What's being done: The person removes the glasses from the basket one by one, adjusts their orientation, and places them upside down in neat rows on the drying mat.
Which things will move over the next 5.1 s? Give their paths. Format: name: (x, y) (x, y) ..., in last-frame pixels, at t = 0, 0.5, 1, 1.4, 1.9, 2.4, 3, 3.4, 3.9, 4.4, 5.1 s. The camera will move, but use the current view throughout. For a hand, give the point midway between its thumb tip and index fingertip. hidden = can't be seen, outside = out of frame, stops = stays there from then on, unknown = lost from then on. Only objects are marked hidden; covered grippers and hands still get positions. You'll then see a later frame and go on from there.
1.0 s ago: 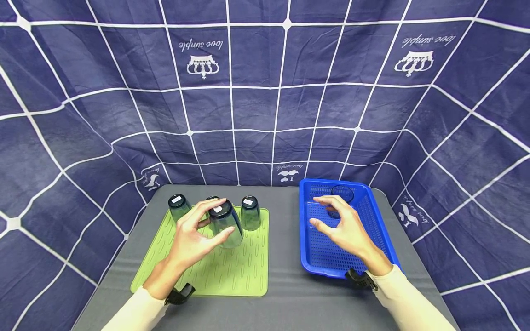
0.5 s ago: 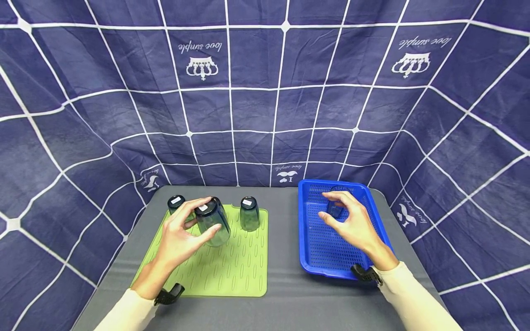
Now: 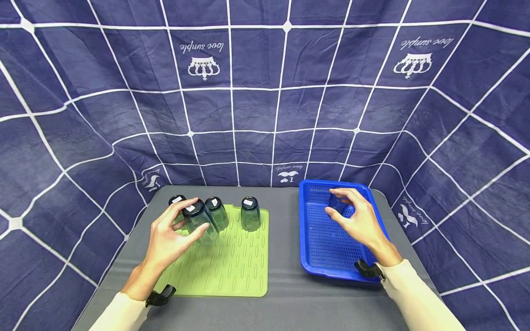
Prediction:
dark blue-green drinking glass: (200, 222) (189, 225) (181, 228) (176, 231) (171, 233) stops
left hand: (196, 216) (184, 218) (176, 220) (171, 222) (167, 224) (164, 229) stops
right hand: (328, 202) (333, 200) (337, 198) (339, 195) (340, 193) (341, 192) (341, 191) (337, 192) stops

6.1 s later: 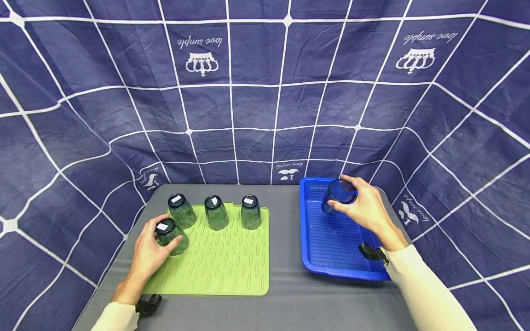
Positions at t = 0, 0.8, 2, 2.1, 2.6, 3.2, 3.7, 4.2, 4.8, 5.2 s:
dark blue-green drinking glass: (339, 196) (332, 198) (319, 202) (317, 202) (309, 206) (298, 212) (290, 215) (284, 218) (280, 220) (278, 222)
left hand: (166, 229) (165, 225) (187, 215) (190, 215) (206, 217) (225, 217) (242, 219) (257, 222) (270, 226) (272, 228)
right hand: (335, 189) (329, 189) (315, 198) (314, 199) (307, 203) (299, 209) (292, 213) (287, 216) (283, 218) (282, 220)

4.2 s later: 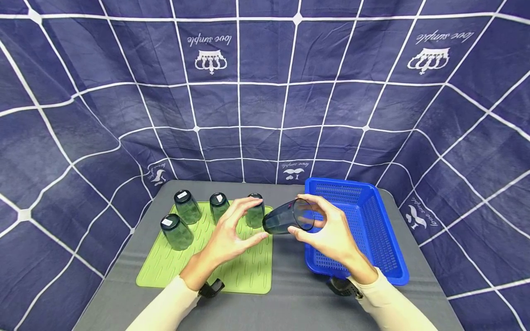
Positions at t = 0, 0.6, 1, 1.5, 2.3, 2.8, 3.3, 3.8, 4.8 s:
dark blue-green drinking glass: (288, 217) (285, 220) (282, 221) (281, 223) (270, 226) (269, 225) (264, 225) (259, 226) (253, 232)
left hand: (261, 221) (275, 225) (277, 227) (274, 229) (260, 228) (256, 223) (252, 219) (248, 219) (252, 223)
right hand: (291, 215) (287, 218) (287, 219) (289, 220) (283, 228) (278, 231) (273, 236) (265, 239) (252, 245)

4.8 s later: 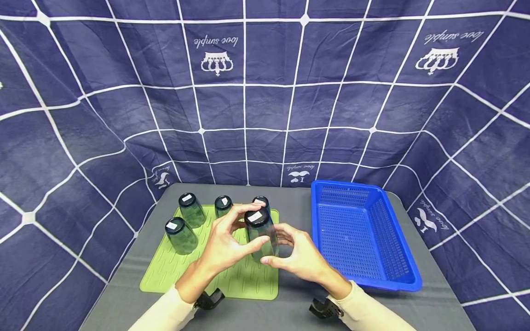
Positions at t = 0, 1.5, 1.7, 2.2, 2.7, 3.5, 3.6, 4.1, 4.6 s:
dark blue-green drinking glass: (261, 234) (255, 234) (252, 233) (244, 232) (237, 230) (228, 232) (228, 232) (223, 233) (222, 234)
left hand: (260, 226) (254, 227) (251, 226) (242, 225) (235, 224) (227, 225) (226, 225) (222, 226) (219, 226)
right hand: (260, 248) (269, 243) (272, 242) (282, 239) (291, 235) (305, 230) (307, 229) (316, 228) (323, 226)

